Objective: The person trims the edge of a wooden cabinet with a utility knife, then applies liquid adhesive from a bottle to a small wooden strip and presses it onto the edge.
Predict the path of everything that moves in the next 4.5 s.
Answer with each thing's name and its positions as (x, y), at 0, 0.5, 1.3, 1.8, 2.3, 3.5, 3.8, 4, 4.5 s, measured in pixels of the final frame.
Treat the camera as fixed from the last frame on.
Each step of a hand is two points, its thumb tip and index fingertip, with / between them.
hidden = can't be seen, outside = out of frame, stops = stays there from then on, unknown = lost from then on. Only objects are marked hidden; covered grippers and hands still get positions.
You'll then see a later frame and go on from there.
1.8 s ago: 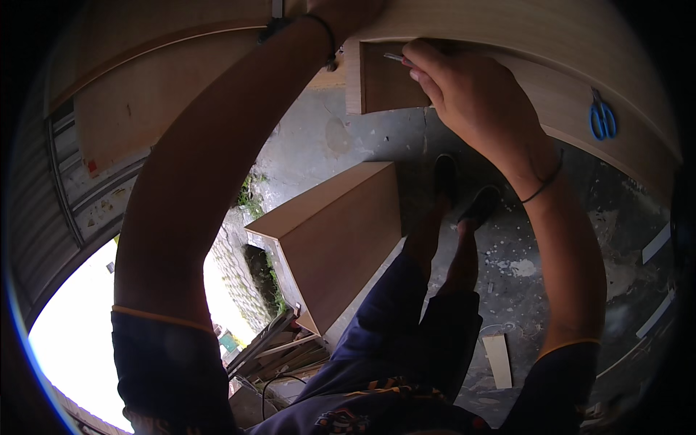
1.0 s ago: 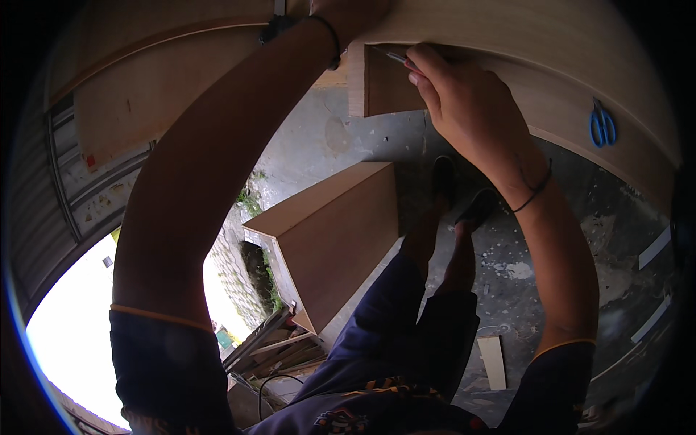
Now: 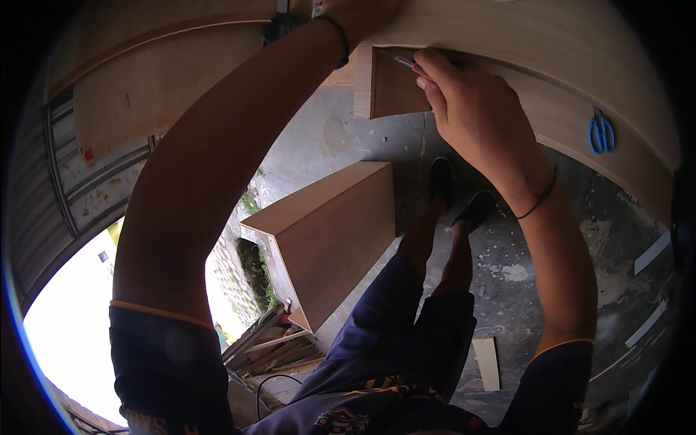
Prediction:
right hand: (424, 79)/(426, 70) (424, 85)/(416, 66) (419, 83)/(401, 53) (414, 84)/(399, 50) (421, 80)/(399, 48) (423, 80)/(401, 50) (423, 77)/(398, 49) (415, 78)/(391, 50) (420, 77)/(394, 52)

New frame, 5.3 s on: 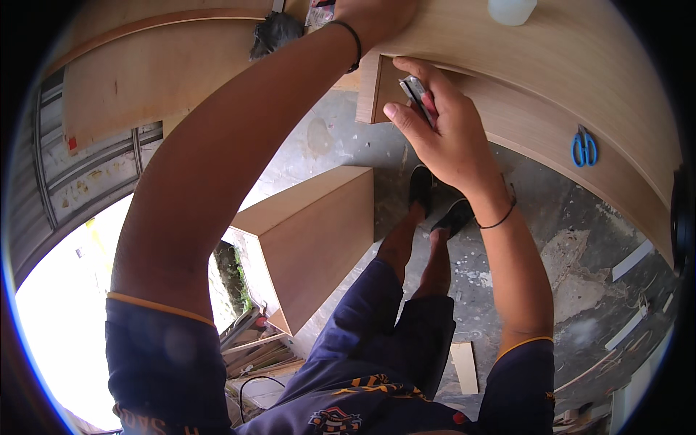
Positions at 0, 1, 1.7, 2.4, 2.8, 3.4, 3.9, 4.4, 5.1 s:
red utility knife: (420, 100) (406, 93) (392, 114) (402, 114) (400, 119) (416, 197) (438, 221) (405, 186) (394, 154)
right hand: (393, 106)/(397, 64) (385, 95)/(379, 70) (395, 119)/(380, 99) (375, 110)/(375, 103) (375, 106)/(373, 106) (403, 162)/(412, 155) (436, 210)/(447, 188) (356, 214)/(382, 158) (330, 194)/(356, 145)

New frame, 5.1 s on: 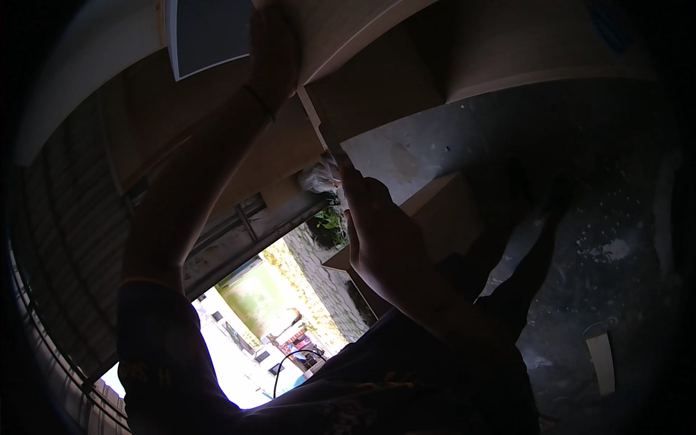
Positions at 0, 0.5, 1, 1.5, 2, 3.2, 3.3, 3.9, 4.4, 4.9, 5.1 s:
red utility knife: (345, 165) (343, 162) (362, 149) (346, 154) (444, 126) (513, 28) stops
left hand: (266, 3)/(289, 3) (267, 2)/outside (267, 0)/outside (277, 15)/(278, 4) (292, 32)/(275, 10) outside outside outside outside outside outside/(251, 1)
right hand: (356, 218)/(351, 167) (359, 221)/(351, 170) (377, 201)/(366, 155) (367, 209)/(356, 156) (449, 152)/(455, 112) (316, 67)/(301, 66) (315, 62)/(301, 61) (306, 73)/(301, 72) (320, 100)/(313, 102) (328, 106)/(318, 110) (363, 128)/(350, 129)

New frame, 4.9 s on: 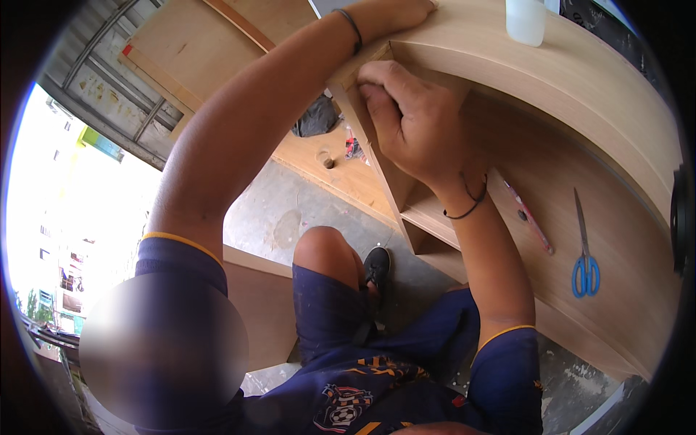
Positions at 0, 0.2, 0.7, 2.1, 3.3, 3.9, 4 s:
small wooden veneer strip: hidden hidden (333, 1) (343, 61) (333, 53) (325, 57) (325, 55)
left hand: (424, 8)/(416, 15) (422, 6)/(410, 11) outside/(309, 4) (338, 53)/(325, 43) (346, 38)/(321, 32) (359, 41)/(320, 41) (362, 41)/(322, 43)
right hand: (367, 87)/(360, 78) (359, 134)/(353, 120) (504, 143)/(507, 133) (497, 147)/(494, 135) (499, 146)/(498, 137) stops

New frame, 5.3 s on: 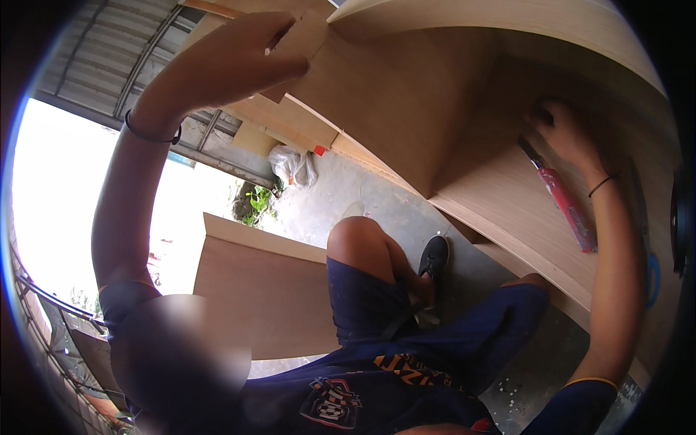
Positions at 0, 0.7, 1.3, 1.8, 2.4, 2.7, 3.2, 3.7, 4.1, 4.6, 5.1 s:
small wooden veneer strip: (299, 48) (302, 44) (303, 43) (303, 39) (286, 63) (286, 64) (286, 70) (283, 72) (279, 67) stops
left hand: (301, 60)/(300, 36) (305, 62)/(306, 45) (304, 55)/(310, 54) (308, 57)/(307, 48) (323, 43)/(311, 47) (325, 41)/(312, 44) (323, 32)/(305, 47) (305, 40)/(302, 33) (322, 24)/(320, 43) (319, 19)/(316, 37) (310, 26)/(302, 26)

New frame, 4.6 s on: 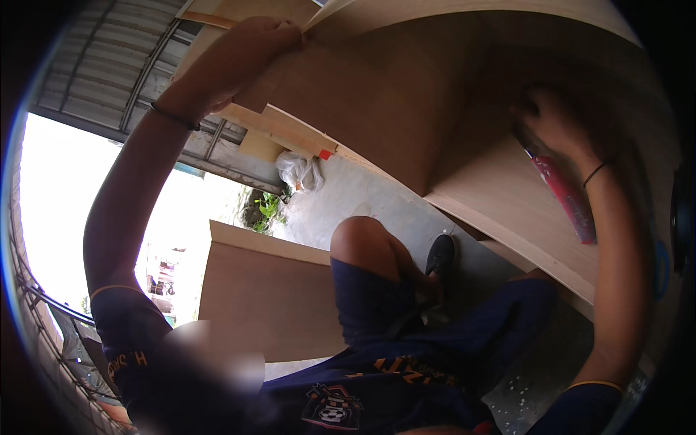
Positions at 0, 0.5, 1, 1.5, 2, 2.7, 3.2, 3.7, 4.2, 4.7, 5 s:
red utility knife: (558, 187) (558, 187) (558, 187) (558, 187) (558, 187) (553, 171) (461, 217) (415, 304) (291, 127) (292, 108) (288, 105)
small wooden veneer strip: (270, 75) (268, 77) (267, 72) (259, 77) (321, 61) (326, 77) (314, 76) (314, 71) (341, 87) (346, 96) (349, 97)
left hand: (297, 28)/(299, 45) (289, 35)/(283, 36) (294, 47)/(299, 38) (252, 45)/(262, 43) (333, 70)/(304, 65) (344, 77)/(307, 69) (331, 90)/(293, 82) (319, 86)/(291, 79) (347, 107)/(325, 87) (350, 118)/(326, 97) (355, 119)/(333, 97)
right hand: (512, 105)/(526, 104) (508, 107)/(522, 104) (511, 106)/(524, 100) (516, 108)/(526, 93) (541, 110)/(549, 101) (571, 190)/(580, 174) (491, 212)/(493, 195) (433, 281)/(435, 265) (337, 116)/(338, 121) (328, 109)/(332, 109) (327, 104)/(328, 109)

